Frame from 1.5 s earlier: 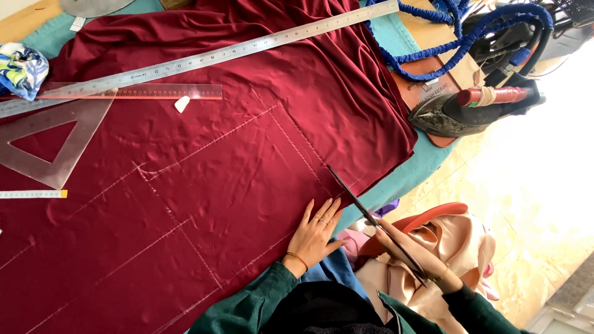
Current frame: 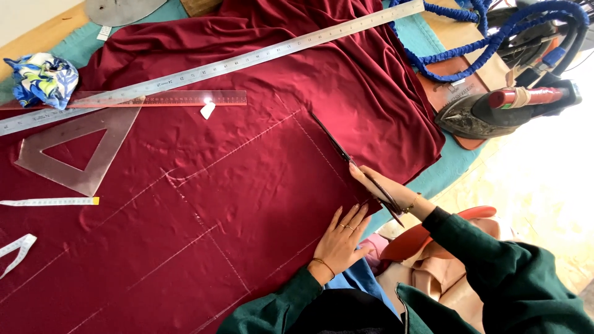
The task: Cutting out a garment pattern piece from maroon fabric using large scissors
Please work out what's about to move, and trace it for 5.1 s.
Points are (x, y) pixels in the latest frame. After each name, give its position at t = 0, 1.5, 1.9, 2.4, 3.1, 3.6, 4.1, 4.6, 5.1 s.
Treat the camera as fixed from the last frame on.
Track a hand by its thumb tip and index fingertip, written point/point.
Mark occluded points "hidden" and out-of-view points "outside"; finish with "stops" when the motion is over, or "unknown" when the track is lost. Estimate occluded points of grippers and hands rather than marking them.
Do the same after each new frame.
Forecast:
large black scissors: (356, 168) (345, 155) (349, 153) (366, 87) (343, 68) (338, 74) (333, 75) (323, 86) (300, 93)
left hand: (372, 245)/(370, 215) (371, 246)/(368, 215) (365, 225)/(363, 208) (355, 153)/(326, 129) stops
right hand: (350, 166)/(355, 180) (339, 153)/(350, 170) (349, 150)/(352, 170) (369, 90)/(358, 93) (355, 67)/(337, 80) (351, 71)/(333, 83) (344, 76)/(332, 92) (331, 87)/(321, 100) (306, 97)/(298, 110)

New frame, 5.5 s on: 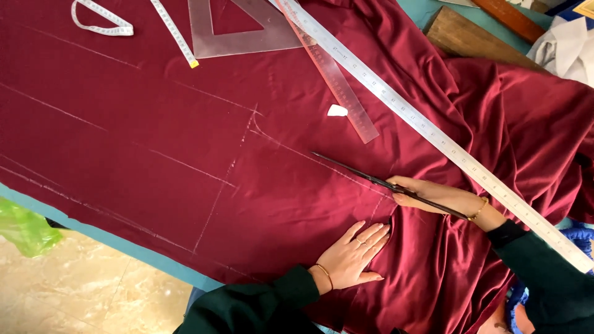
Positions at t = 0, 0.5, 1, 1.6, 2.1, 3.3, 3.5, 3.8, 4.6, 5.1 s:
large black scissors: (391, 186) (377, 181) (360, 174) (340, 171) (326, 171) (296, 181) (292, 182) (273, 187) (237, 187) (241, 187)
left hand: (380, 278)/(387, 236) (380, 279)/(387, 236) (380, 279)/(387, 236) (380, 278)/(386, 235) (378, 280)/(386, 240) (305, 287)/(313, 245) (291, 287)/(302, 246) (271, 284)/(284, 243) (231, 267)/(244, 227) (229, 256)/(239, 217)
right hand: (393, 198)/(392, 204) (373, 191)/(381, 198) (351, 181)/(365, 188) (330, 179)/(343, 186) (314, 180)/(324, 188) (288, 187)/(305, 202) (283, 186)/(296, 203) (265, 189)/(275, 210) (233, 181)/(234, 207) (236, 182)/(233, 206)

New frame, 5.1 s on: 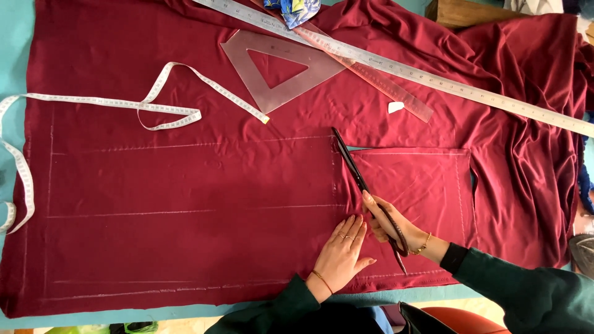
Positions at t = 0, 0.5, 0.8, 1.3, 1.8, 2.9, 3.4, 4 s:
large black scissors: (368, 195) (381, 176) (390, 138) (378, 124) (358, 123) (325, 124) (307, 125) (275, 127)
left hand: (376, 260)/(364, 224) (364, 193)/(349, 157) stops
right hand: (364, 192)/(368, 214) (384, 180)/(382, 194) (393, 147)/(382, 152) (384, 133)/(374, 138) (361, 133)/(366, 136) (326, 131)/(339, 133) (307, 131)/(324, 130) (274, 136)/(292, 131)

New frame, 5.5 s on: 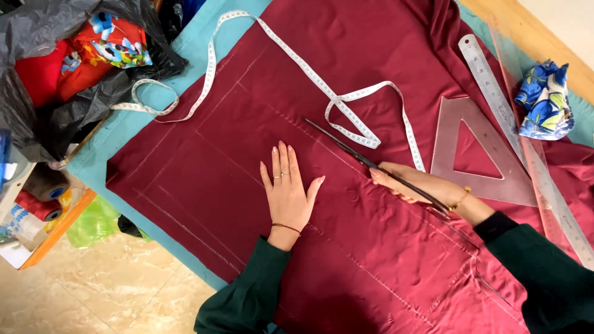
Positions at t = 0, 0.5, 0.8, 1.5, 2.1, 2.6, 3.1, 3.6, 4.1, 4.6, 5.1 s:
large black scissors: (376, 168) (364, 158) (346, 143) (320, 125) (307, 122) (287, 114) (279, 107) (355, 200) outside outside outside
left hand: (323, 178)/(291, 148) (324, 177)/(290, 147) (323, 177)/(289, 146) (321, 175)/(287, 145) (321, 174)/(287, 144) (320, 175)/(286, 145) (320, 174)/(287, 145) (322, 174)/(288, 146) outside/(387, 320) outside outside
right hand: (369, 172)/(377, 185) (355, 162)/(365, 176) (336, 147)/(349, 162) (310, 130)/(323, 142) (295, 127)/(308, 140) (275, 117)/(289, 133) (269, 112)/(289, 131) (359, 214)/(365, 235) outside outside outside

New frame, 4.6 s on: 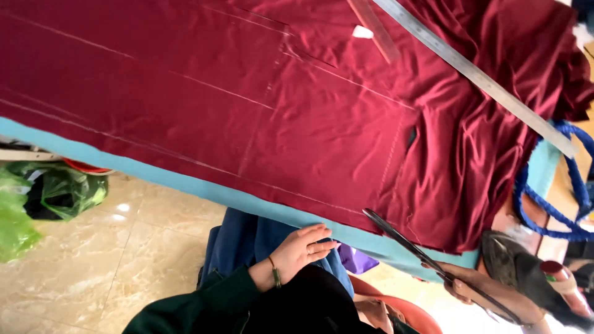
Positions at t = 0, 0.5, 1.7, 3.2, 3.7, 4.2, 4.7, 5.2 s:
large black scissors: (438, 268) (473, 272) (436, 244) (391, 225) (384, 224) (386, 223) (381, 222) (356, 215)
narrow maroon fabric strip: hidden hidden (379, 234) (381, 233) (357, 224) stops
left hand: (322, 228)/(328, 225) (364, 231)/(364, 230) (379, 230)/(370, 243) (387, 234)/(377, 244) (329, 214)/(327, 218) (337, 213)/(332, 227) (339, 215)/(334, 227) (343, 218)/(335, 227)
right hand: (453, 285)/(424, 262) (483, 286)/(455, 262) (450, 258)/(417, 238) (391, 234)/(379, 232) (394, 237)/(374, 236) (403, 233)/(388, 218) (384, 231)/(379, 237) (354, 221)/(357, 229)

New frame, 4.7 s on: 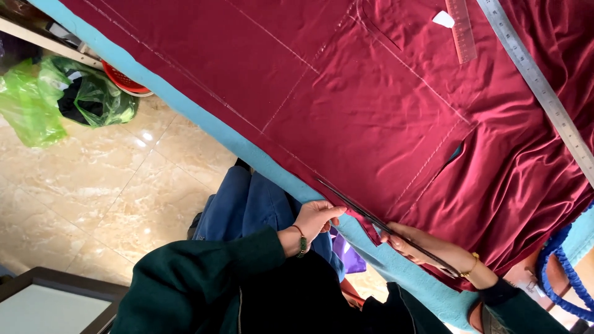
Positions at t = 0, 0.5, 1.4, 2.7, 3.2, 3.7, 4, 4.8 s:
large black scissors: (387, 229) (364, 212) (340, 193) (273, 149) (254, 138) (239, 126) (232, 121) (196, 91)
narrow maroon fabric strip: (364, 224) (363, 224) (358, 218) (346, 216) (337, 214) (284, 178) (272, 170) (259, 149)
left hand: (346, 207)/(336, 218) (348, 212)/(337, 218) (352, 218)/(341, 224) (353, 223)/(352, 223) (335, 217)/(332, 224) (198, 103)/(204, 102) (202, 99)/(197, 114) (215, 110)/(212, 117)
right hand: (387, 239)/(379, 244) (360, 218)/(360, 227) (335, 196)/(342, 208) (264, 152)/(283, 167) (250, 144)/(264, 161) (236, 134)/(233, 133) (229, 131)/(229, 127) (188, 89)/(200, 111)

